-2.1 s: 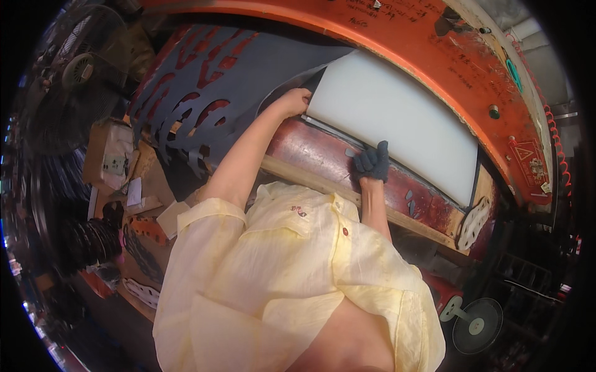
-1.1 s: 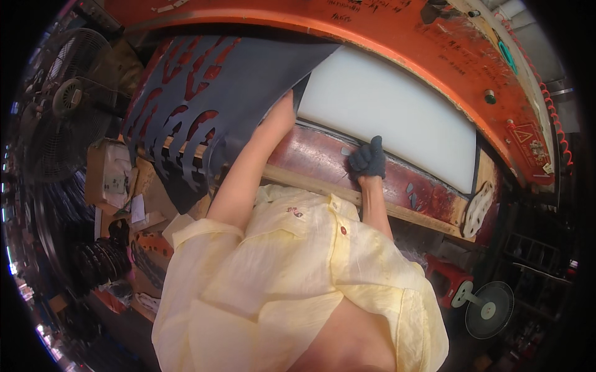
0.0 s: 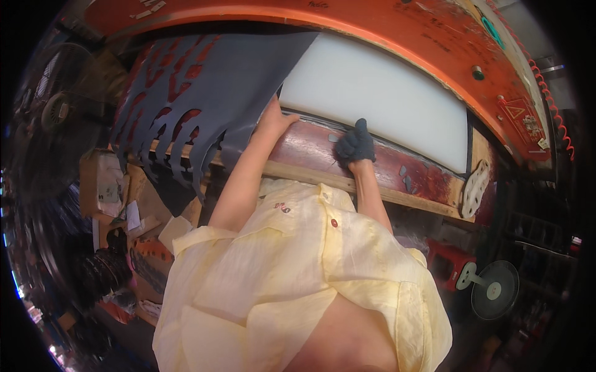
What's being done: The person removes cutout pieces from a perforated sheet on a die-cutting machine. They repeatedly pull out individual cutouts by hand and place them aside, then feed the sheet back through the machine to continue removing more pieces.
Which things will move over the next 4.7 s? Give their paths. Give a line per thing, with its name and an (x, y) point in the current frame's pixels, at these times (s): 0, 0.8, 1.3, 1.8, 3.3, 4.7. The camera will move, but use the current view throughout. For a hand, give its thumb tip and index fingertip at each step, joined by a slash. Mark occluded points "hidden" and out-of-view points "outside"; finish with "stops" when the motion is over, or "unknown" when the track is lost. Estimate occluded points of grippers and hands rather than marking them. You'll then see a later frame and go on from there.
gray perforated sheet: (210, 102) (210, 102) (202, 94) (228, 101) (301, 76) (290, 97)
white cutting board: (377, 98) (442, 114) stops
left hand: (297, 115)/(275, 87) (277, 132)/(271, 107) (235, 139)/(223, 130) (166, 163)/(153, 164) (144, 115)/(153, 118) (187, 121)/(184, 119)
right hand: (360, 118)/(361, 142) (420, 134)/(426, 132) (274, 122)/(269, 131) (353, 127)/(347, 127) (421, 161)/(419, 161) (409, 111)/(406, 115)

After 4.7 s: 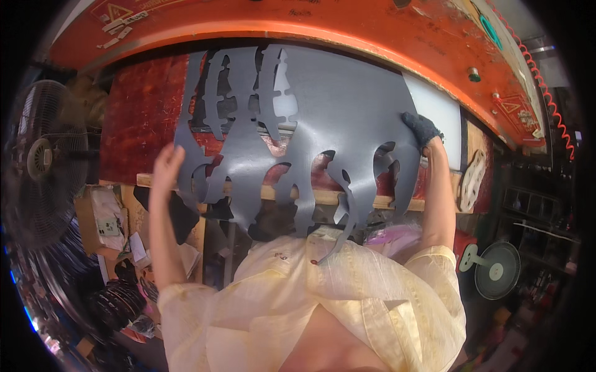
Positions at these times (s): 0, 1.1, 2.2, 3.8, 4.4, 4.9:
gray perforated sheet: (293, 135) (322, 124) (304, 122) (289, 135) (275, 155) (293, 151)
cream sole-shaped cutting die: (472, 181) (472, 181) (472, 181) (430, 151) (326, 73) (323, 89)
red sliding press table: (144, 121) (144, 121) (144, 121) (144, 121) (144, 121) (308, 167)
left hand: (181, 150)/(177, 145) (211, 53)/(200, 61) (267, 165)/(255, 165) (273, 157)/(255, 155) (281, 182)/(269, 176) (270, 158)/(257, 148)
right hand: (406, 115)/(402, 118) (408, 96)/(405, 102) (390, 162)/(390, 164) (437, 176)/(434, 149) (303, 89)/(332, 68) (400, 144)/(402, 142)

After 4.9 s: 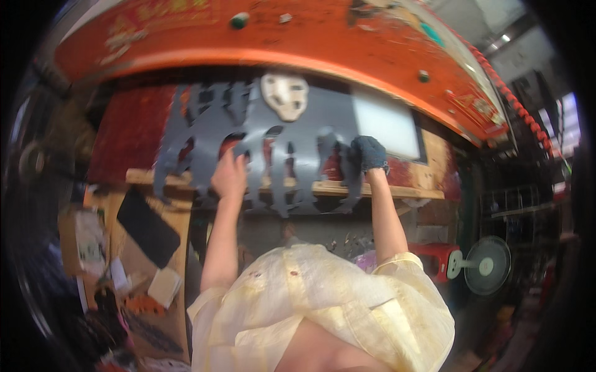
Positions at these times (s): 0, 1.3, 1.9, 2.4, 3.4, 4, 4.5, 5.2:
gray perforated sheet: (261, 139) (251, 156) (251, 156) (265, 142) (237, 191) (246, 206) (251, 215) (251, 215)
cream sole-shaped cutting die: (285, 95) hidden hidden hidden (273, 135) (336, 181) (378, 199) (379, 202)
red sliding press table: (275, 163) (253, 153) (253, 153) (275, 146) (256, 235) stops
left hand: (240, 157)/(229, 148) (269, 283)/(268, 279) (249, 213)/(249, 208) (275, 156)/(263, 147) (261, 251)/(255, 252) (256, 271)/(251, 272) (253, 186)/(245, 177) (251, 209)/(249, 199)
right hand: (355, 136)/(357, 136) (297, 253)/(299, 248) (311, 225)/(313, 223) (307, 164)/(316, 155) (247, 173)/(283, 135) (357, 188)/(336, 168) (358, 218)/(379, 197) (270, 214)/(270, 200)

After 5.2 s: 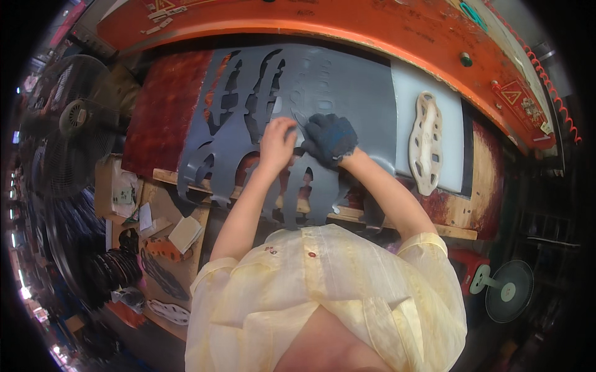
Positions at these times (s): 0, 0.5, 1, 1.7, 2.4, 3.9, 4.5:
gray perforated sheet: (293, 144) (293, 144) (293, 144) (293, 144) (290, 142) (287, 135) (260, 153)
gray sole-shaped cutout: (312, 100) (311, 80) (313, 95) (314, 93) (194, 115) (217, 87) (147, 256)
left hand: (294, 134)/(292, 124) (298, 131)/(295, 120) (307, 97)/(322, 111) (321, 116)/(320, 116) (239, 83)/(254, 92) (202, 96)/(217, 106) (134, 254)/(130, 245)
right hand: (313, 142)/(314, 127) (333, 60)/(326, 63) (347, 136)/(349, 128) (337, 138)/(355, 112) (336, 112)/(339, 101) (361, 80)/(372, 82) (319, 100)/(319, 99)

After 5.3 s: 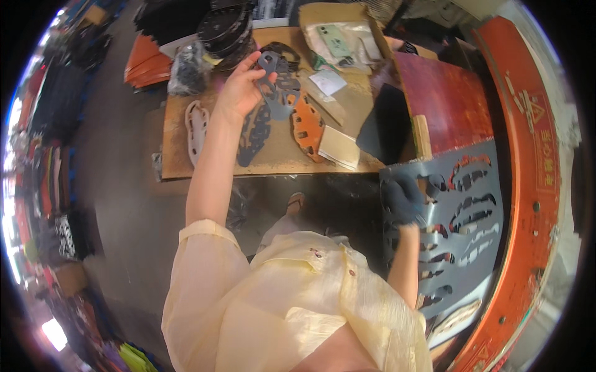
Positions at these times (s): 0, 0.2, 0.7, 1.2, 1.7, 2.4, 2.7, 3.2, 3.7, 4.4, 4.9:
gray perforated sheet: (445, 228) (445, 228) (445, 228) (450, 226) (451, 234) (458, 233) (470, 233) stops
gray sole-shaped cutout: (277, 86) (315, 109) (255, 122) stops
left hand: (262, 71)/(259, 54) (306, 96)/(304, 77) (239, 118)/(242, 112) (252, 85)/(250, 78) (448, 232)/(449, 220) (465, 197)/(471, 190) (424, 284)/(430, 285) (420, 277)/(424, 271) (421, 279)/(424, 270) (421, 279)/(424, 273) (412, 279)/(419, 272)
right hand: (389, 184)/(390, 178) (324, 134)/(332, 117) (362, 216)/(363, 213) (423, 295)/(426, 295) (442, 299)/(435, 295) (448, 287)/(443, 288) (422, 333)/(419, 330) outside outside outside outside

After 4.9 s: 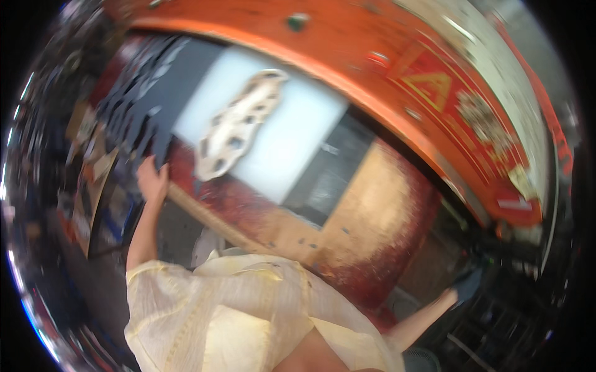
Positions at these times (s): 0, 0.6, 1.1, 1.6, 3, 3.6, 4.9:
gray perforated sheet: (149, 98) (149, 98) (170, 98) (200, 93) (200, 93) (199, 73) (151, 62)
cream sole-shaped cutting die: (238, 124) (245, 117) (242, 113) (182, 64) (217, 56) hidden hidden
red sliding press table: (214, 200) (214, 200) (214, 200) (214, 200) (189, 104) (195, 81) (162, 67)
left hand: (164, 168)/(152, 158) (137, 149)/(127, 131) (136, 110)/(135, 102) (128, 140)/(125, 124) (169, 115)/(169, 97) (183, 78)/(183, 75) (126, 154)/(132, 153)
right hand: (479, 262)/(474, 257) (225, 148)/(271, 137) (225, 131)/(259, 122) (164, 82)/(188, 71) (209, 92)/(224, 90) (203, 98)/(216, 102) (168, 191)/(172, 197)

